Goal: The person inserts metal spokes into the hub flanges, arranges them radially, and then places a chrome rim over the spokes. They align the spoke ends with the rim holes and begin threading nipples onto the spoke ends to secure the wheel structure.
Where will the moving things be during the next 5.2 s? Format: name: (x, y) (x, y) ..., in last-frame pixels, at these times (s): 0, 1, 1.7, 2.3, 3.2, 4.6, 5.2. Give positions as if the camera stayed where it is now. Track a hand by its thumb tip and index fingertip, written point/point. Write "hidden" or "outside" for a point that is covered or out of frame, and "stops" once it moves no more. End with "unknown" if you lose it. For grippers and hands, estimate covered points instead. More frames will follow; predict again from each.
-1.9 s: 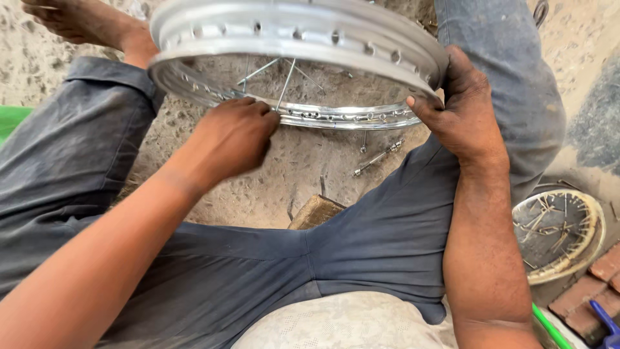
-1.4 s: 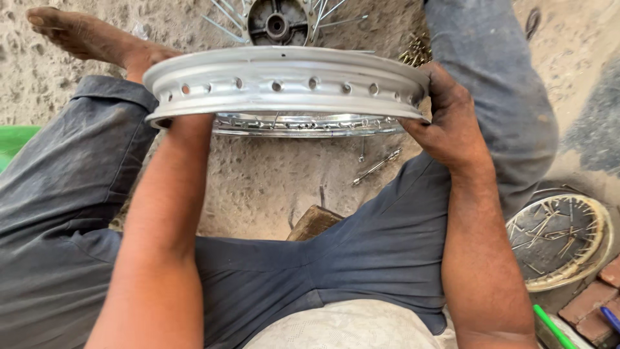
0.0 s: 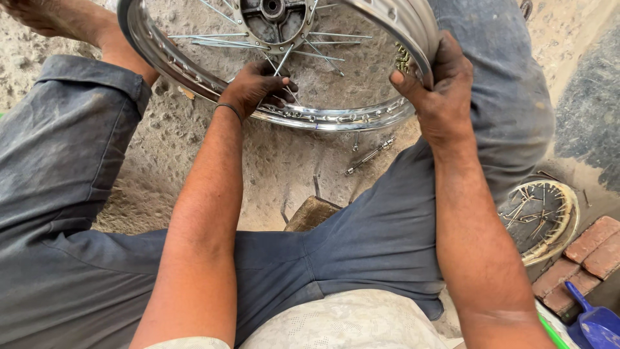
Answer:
chrome wheel rim: (279, 48) (269, 19) (264, 20) (254, 26) (259, 30) (252, 35) (249, 37)
wheel hub with spokes: (274, 12) (267, 7) (268, 1) outside (271, 0) (272, 5) (270, 8)
left hand: (288, 79)/(287, 73) (288, 86)/(282, 77) (299, 92)/(293, 81) (294, 93)/(289, 84) (276, 106)/(258, 97) (277, 107)/(268, 104) (277, 106)/(268, 103)
right hand: (389, 76)/(409, 57) (384, 7)/outside outside outside (370, 5)/outside outside outside

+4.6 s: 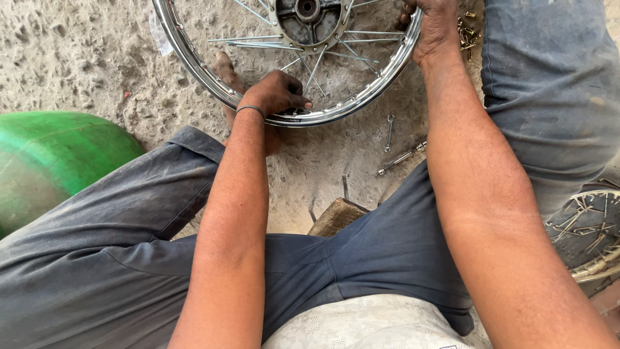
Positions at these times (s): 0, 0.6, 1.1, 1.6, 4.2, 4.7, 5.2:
chrome wheel rim: (289, 37) (286, 39) (291, 42) (296, 44) hidden (297, 34) (287, 19)
left hand: (311, 108)/(302, 104) (311, 107)/(301, 103) (322, 86)/(305, 72) (324, 75)/(316, 68) (319, 93)/(301, 84) (333, 122)/(322, 76) (332, 100)/(325, 84)

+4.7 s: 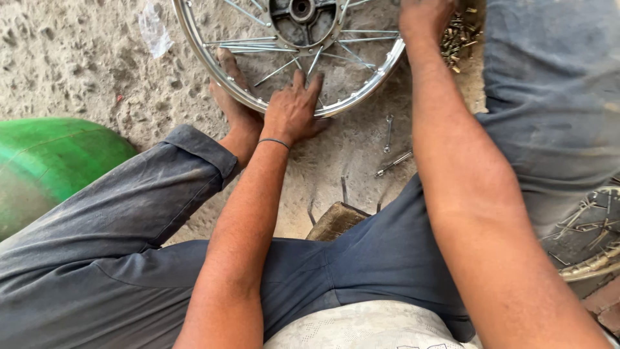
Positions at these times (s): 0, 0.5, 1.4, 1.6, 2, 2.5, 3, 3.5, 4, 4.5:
chrome wheel rim: (291, 34) (280, 19) (290, 33) (293, 34) (298, 32) stops
left hand: (329, 123)/(317, 76) (327, 100)/(321, 84) (327, 105)/(319, 65) (331, 94)/(323, 74) (385, 137)/(384, 124) (281, 131)/(281, 125) (275, 122)/(276, 117) (286, 114)/(284, 111) stops

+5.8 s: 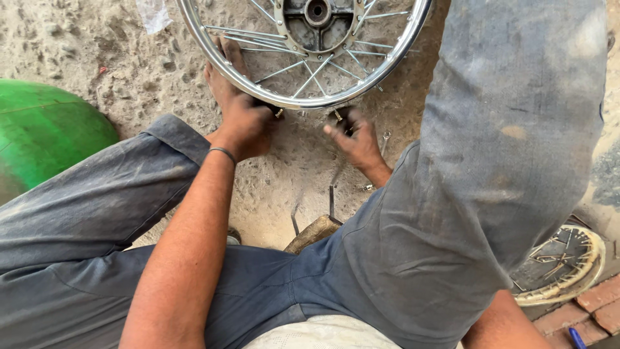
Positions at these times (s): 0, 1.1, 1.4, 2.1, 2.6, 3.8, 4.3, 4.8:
chrome wheel rim: (304, 31) (309, 27) (301, 33) (290, 17) (281, 31) (296, 35) (295, 37) (296, 45)
wheel hub with spokes: (317, 14) (314, 12) (314, 15) (311, 16) (307, 22) (311, 30) (324, 12) hidden
left hand: (270, 112)/(274, 103) (292, 123)/(286, 119) (290, 125)/(287, 124) (342, 76)/(339, 42) (358, 88)/(353, 82) (355, 85)/(356, 84) outside unknown
right hand: (327, 128)/(337, 124) (337, 126)/(353, 116) (339, 134)/(350, 122) (342, 119)/(357, 120) (367, 123)/(372, 114) (382, 94)/(381, 109) (382, 95)/(382, 114) (380, 106)/(381, 124)

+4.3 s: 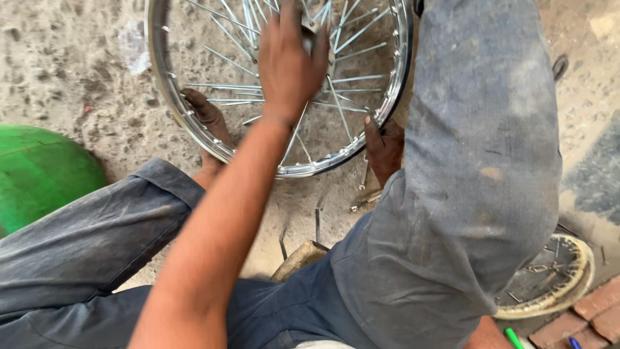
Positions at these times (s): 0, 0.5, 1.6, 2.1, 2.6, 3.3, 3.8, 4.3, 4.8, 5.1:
chrome wheel rim: (279, 70) (280, 78) (292, 87) (289, 88) (290, 92) (289, 94) (288, 98) stops
wheel hub with spokes: (305, 47) hidden (298, 70) (294, 68) (293, 70) stops
right hand: (367, 120)/(369, 139) (366, 131)/(368, 148) (362, 169)/(357, 161) (348, 166)/(345, 159) (343, 166)/(342, 160) (344, 168)/(346, 160) (341, 167)/(346, 159) (342, 168)/(347, 160) (339, 169)/(343, 162) (337, 170)/(343, 164)

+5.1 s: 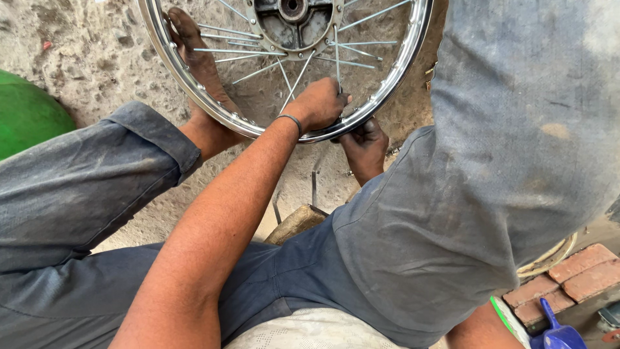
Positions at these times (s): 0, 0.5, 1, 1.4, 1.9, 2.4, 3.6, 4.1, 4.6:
chrome wheel rim: (286, 43) (287, 45) (284, 26) (279, 30) (284, 33) (290, 40) stops
left hand: (349, 98)/(336, 105) (350, 99)/(337, 105) (354, 98)/(341, 99) (320, 126)/(348, 78) (330, 137)/(340, 74) (334, 126)/(347, 79) (331, 128)/(344, 83) (332, 123)/(344, 83) (331, 121)/(345, 83)
right hand: (339, 128)/(345, 122) (343, 127)/(348, 121) (351, 120)/(358, 112) (351, 122)/(353, 113) (355, 119)/(344, 120) (361, 115)/(352, 113) (359, 116)/(348, 120) stops

